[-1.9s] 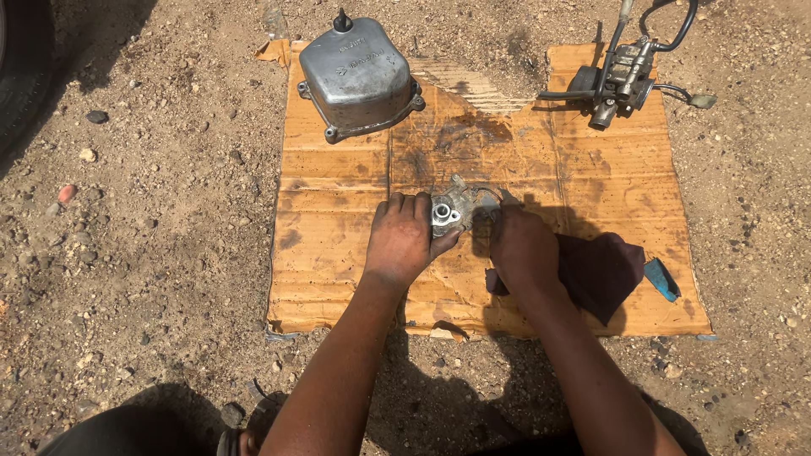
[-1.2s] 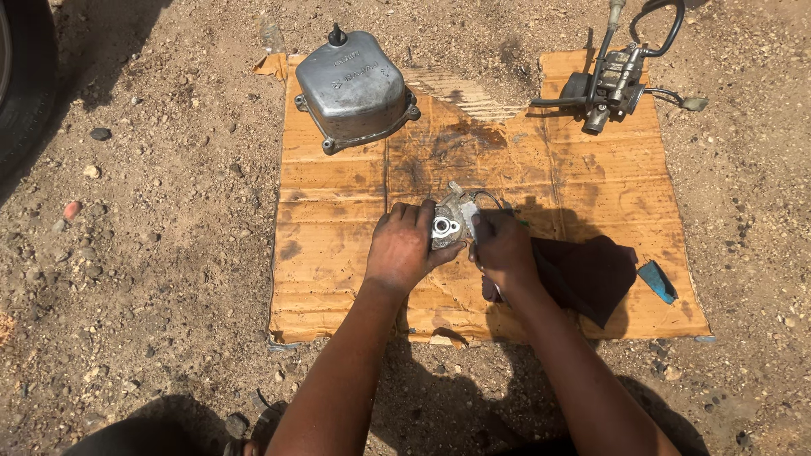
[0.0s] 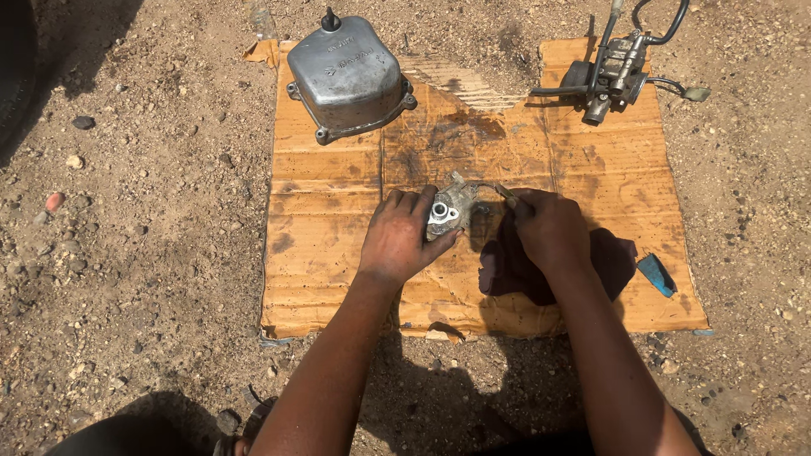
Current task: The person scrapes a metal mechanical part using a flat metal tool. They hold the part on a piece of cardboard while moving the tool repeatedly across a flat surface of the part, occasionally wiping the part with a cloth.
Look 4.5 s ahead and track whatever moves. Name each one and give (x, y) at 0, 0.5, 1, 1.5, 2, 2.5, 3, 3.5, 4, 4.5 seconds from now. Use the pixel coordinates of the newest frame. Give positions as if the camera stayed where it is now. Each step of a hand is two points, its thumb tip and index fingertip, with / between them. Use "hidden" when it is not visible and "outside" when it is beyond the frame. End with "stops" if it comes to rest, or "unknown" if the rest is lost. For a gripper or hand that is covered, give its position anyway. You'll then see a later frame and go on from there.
flat metal scraper blade: (520, 212) (526, 228) (521, 228) (528, 228) (529, 226) (523, 224) (507, 239) (496, 215) (496, 214) (489, 217)
right hand: (514, 199)/(515, 197) (492, 220)/(490, 206) (493, 222)/(481, 205) (493, 217)/(489, 209) (494, 223)/(486, 207) (488, 214)/(483, 205) (477, 218)/(476, 208) (485, 219)/(488, 206) (474, 222)/(482, 212) (474, 225)/(475, 215)

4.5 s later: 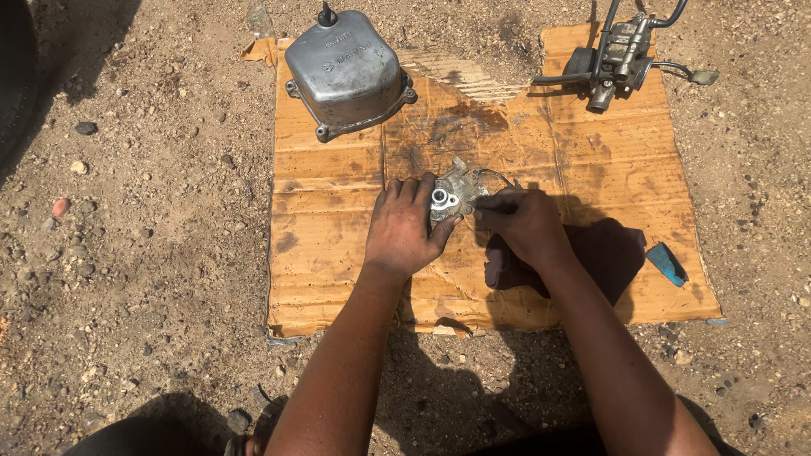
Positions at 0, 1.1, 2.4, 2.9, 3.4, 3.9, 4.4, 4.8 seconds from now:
flat metal scraper blade: (494, 209) (520, 227) (499, 210) (482, 205) (475, 211) (500, 201) (494, 201) (491, 207)
right hand: (480, 218)/(480, 207) (481, 218)/(474, 208) (493, 188)/(491, 202) (484, 213)/(487, 212) (477, 215)/(485, 213) (502, 194)/(504, 204) (493, 196)/(500, 204) (493, 198)/(498, 217)

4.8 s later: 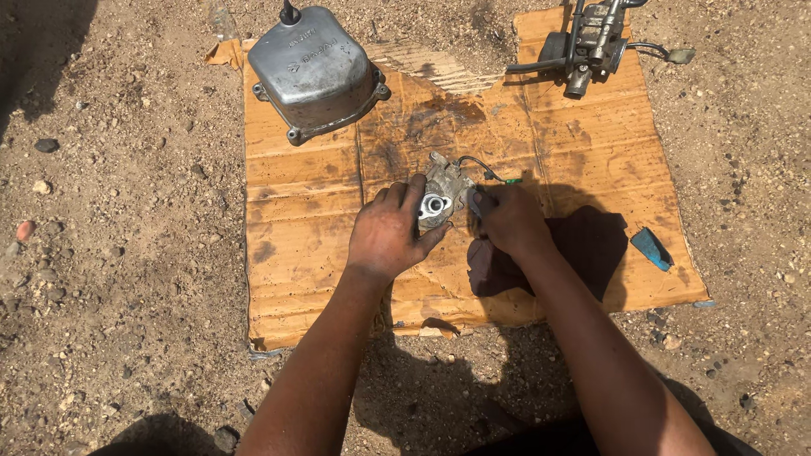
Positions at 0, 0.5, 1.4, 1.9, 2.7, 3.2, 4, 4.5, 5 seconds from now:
small gray metal engine part with wire: (438, 195) (439, 195) (433, 197) (423, 183) (433, 179) (416, 172) (431, 179) stops
flat metal scraper blade: (474, 205) (463, 208) (469, 205) (634, 228) (656, 153) (587, 145) (537, 170) (501, 181) (477, 194)
dark maroon cloth: (575, 250) (575, 250) (575, 250) (548, 260) (616, 245) stops
left hand: (445, 229)/(420, 176) (440, 227)/(421, 173) (440, 227)/(411, 179) (435, 209)/(391, 168) (423, 211)/(409, 158) (411, 206)/(389, 156) (430, 206)/(402, 163) stops
right hand: (475, 196)/(481, 214) (462, 205)/(471, 214) (470, 210)/(469, 207) (562, 204)/(576, 202) (618, 163)/(651, 139) (567, 139)/(570, 146) (531, 178)/(547, 161) (500, 185)/(491, 177) (475, 193)/(477, 200)

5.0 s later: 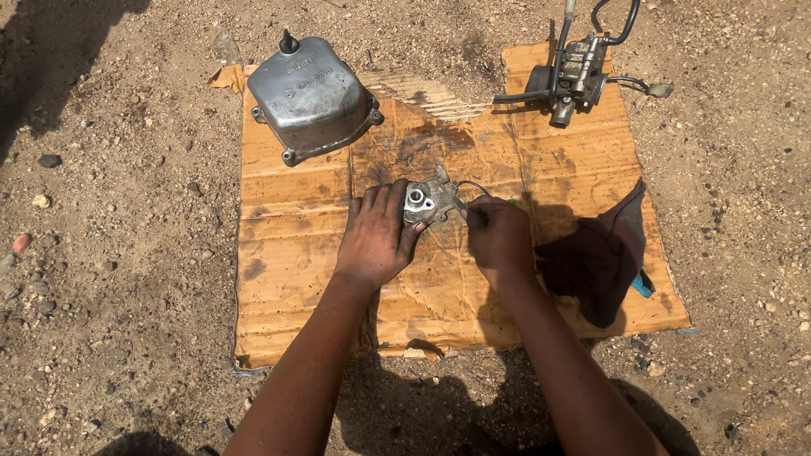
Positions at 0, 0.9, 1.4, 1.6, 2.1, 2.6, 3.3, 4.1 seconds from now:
right hand: (463, 211)/(465, 217) (468, 207)/(474, 219) (475, 202)/(481, 210) (475, 202)/(490, 211) (464, 211)/(481, 201) (459, 208)/(474, 208) (455, 217)/(469, 217) (463, 220)/(466, 216)

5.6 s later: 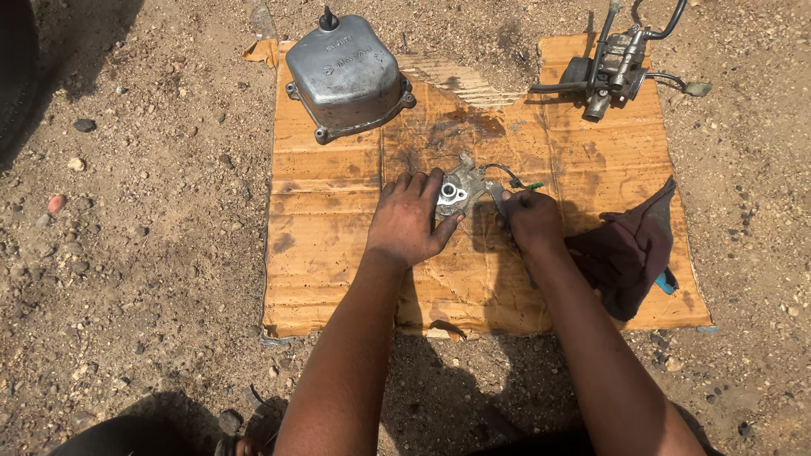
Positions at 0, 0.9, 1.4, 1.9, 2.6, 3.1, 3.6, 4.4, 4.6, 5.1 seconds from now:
small gray metal engine part with wire: (457, 189) (465, 192) (462, 192) (466, 191) (465, 183) (463, 180) (464, 179) (470, 183) (476, 188) (471, 184)
flat metal scraper blade: (503, 213) (552, 211) (557, 211) (546, 220) (538, 213) (549, 201) (588, 161) (566, 183) (560, 181) (563, 188)
left hand: (457, 216)/(436, 170) (433, 225)/(456, 171) (432, 233)/(454, 173) (437, 222)/(455, 167) (446, 209)/(447, 159) (449, 207)/(445, 157) (448, 208)/(444, 158) (449, 214)/(452, 162) (454, 212)/(460, 169) (448, 210)/(452, 162)
right hand: (499, 194)/(498, 211) (500, 203)/(507, 198) (517, 203)/(526, 197) (502, 208)/(508, 196) (541, 178)/(532, 182) (569, 186)/(574, 152) (578, 148)/(573, 133) (534, 173)/(539, 180) (529, 171)/(536, 181) (528, 178)/(529, 188)

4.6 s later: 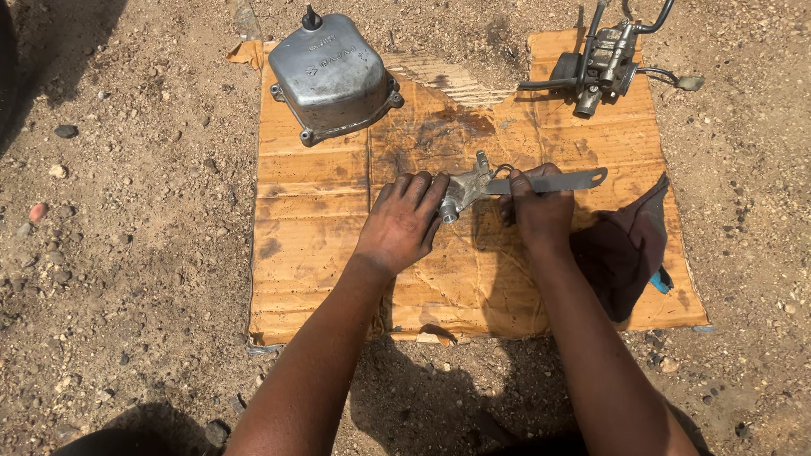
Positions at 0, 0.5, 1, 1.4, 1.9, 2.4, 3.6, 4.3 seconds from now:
small gray metal engine part with wire: (461, 191) (456, 187) (456, 187) (456, 186) (442, 207) (447, 201) (426, 196) (436, 201)
flat metal scraper blade: (546, 182) (549, 189) (549, 189) (544, 188) (592, 180) (613, 177) (525, 183) (512, 180)
left hand: (439, 216)/(443, 172) (432, 213)/(436, 165) (433, 216)/(438, 168) (434, 216)/(439, 167) (420, 227)/(425, 190) (426, 232)/(415, 202) (432, 224)/(400, 194) (439, 228)/(409, 196)
right hand: (514, 172)/(522, 182) (514, 180)/(515, 190) (518, 178)/(520, 184) (517, 178)/(517, 183) (565, 162)/(565, 174) (587, 155)/(581, 160) (499, 178)/(501, 177) (494, 175)/(494, 172)

